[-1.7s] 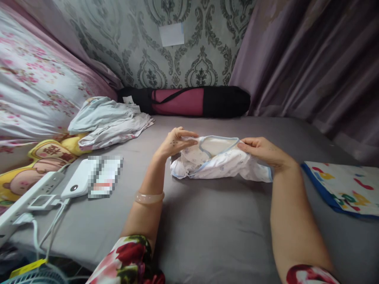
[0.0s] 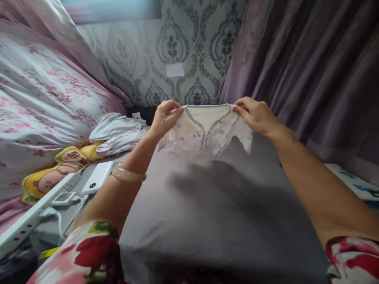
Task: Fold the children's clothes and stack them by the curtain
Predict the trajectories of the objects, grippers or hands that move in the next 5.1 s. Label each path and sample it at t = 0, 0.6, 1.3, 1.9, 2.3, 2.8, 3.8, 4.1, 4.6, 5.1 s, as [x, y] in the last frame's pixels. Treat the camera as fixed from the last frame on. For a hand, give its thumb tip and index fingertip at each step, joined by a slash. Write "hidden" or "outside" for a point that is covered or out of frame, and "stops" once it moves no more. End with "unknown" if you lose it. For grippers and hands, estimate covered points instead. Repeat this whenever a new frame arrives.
white baby shirt with blue trim: [206, 134] [209, 158] [210, 151] [207, 143] [210, 147] [209, 197] [205, 171] [204, 163] [205, 161] [206, 159]
left hand: [183, 110]/[181, 112] [186, 123]/[182, 126] [192, 120]/[192, 124] [187, 111]/[187, 115] [176, 117]/[176, 115] [183, 147]/[182, 151] [190, 146]/[189, 148] [190, 141]/[190, 143] [197, 147]/[196, 145] [202, 150]/[201, 147]

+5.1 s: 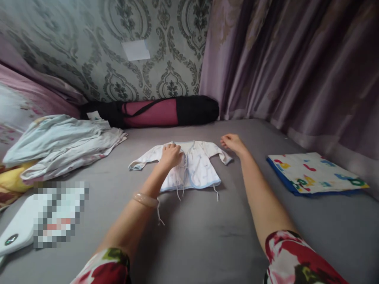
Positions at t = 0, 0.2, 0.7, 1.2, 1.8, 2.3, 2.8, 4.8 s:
left hand: [182, 154]/[181, 150] [196, 163]/[195, 162] [194, 169]/[192, 165] [192, 170]/[193, 165] [190, 167]/[190, 165] [200, 167]/[199, 161] [204, 172]/[200, 162] [139, 166]/[137, 163]
right hand: [221, 138]/[218, 140] [228, 147]/[229, 152] [227, 159]/[228, 160] [232, 147]/[235, 141] [237, 148]/[233, 142] [208, 148]/[207, 142] [206, 149]/[209, 144] [186, 144]/[186, 147]

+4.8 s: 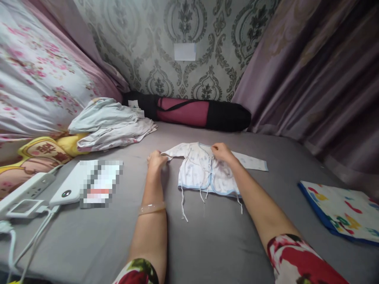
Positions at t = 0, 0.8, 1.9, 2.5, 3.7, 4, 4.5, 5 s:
left hand: [166, 159]/[164, 155] [159, 152]/[160, 149] unknown
right hand: [213, 149]/[211, 151] [211, 155]/[207, 153] [200, 144]/[200, 144] [204, 145]/[201, 143] [171, 149]/[174, 143] [168, 153]/[170, 146] [158, 153]/[158, 146] [171, 149]/[170, 142]

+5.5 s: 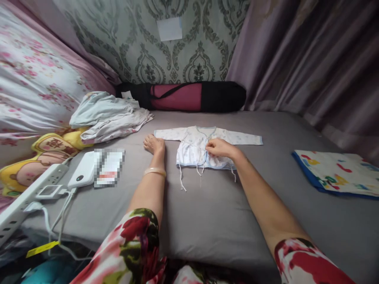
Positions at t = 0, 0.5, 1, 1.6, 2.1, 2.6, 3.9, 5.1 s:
left hand: [157, 140]/[155, 136] [178, 140]/[181, 138] [203, 158]/[203, 158] [206, 153]/[207, 154] [207, 158]/[210, 162] [199, 153]/[201, 150] [214, 162]/[215, 160] [212, 163]/[211, 152]
right hand: [207, 149]/[206, 153] [205, 164]/[206, 156] [213, 157]/[210, 157] [212, 143]/[212, 145] [207, 146]/[205, 148] [204, 153]/[201, 155] [228, 165]/[234, 166] [207, 136]/[203, 135]

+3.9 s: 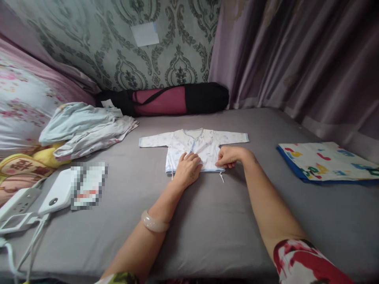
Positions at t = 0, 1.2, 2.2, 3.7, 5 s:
left hand: [201, 165]/[202, 162] [200, 166]/[199, 155] [200, 166]/[196, 155] [197, 164]/[194, 154] [169, 164]/[167, 160]
right hand: [216, 166]/[221, 166] [193, 138]/[190, 138] [197, 136]/[201, 130] [197, 154]/[196, 147] [190, 140]/[192, 138]

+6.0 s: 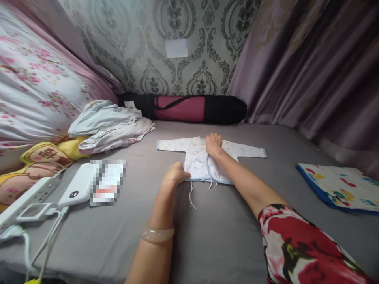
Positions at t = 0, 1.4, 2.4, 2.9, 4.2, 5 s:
right hand: [207, 144]/[205, 140] [184, 163]/[182, 158] [178, 218]/[181, 195] [198, 197]/[191, 200] [213, 161]/[214, 151] [222, 168]/[222, 159]

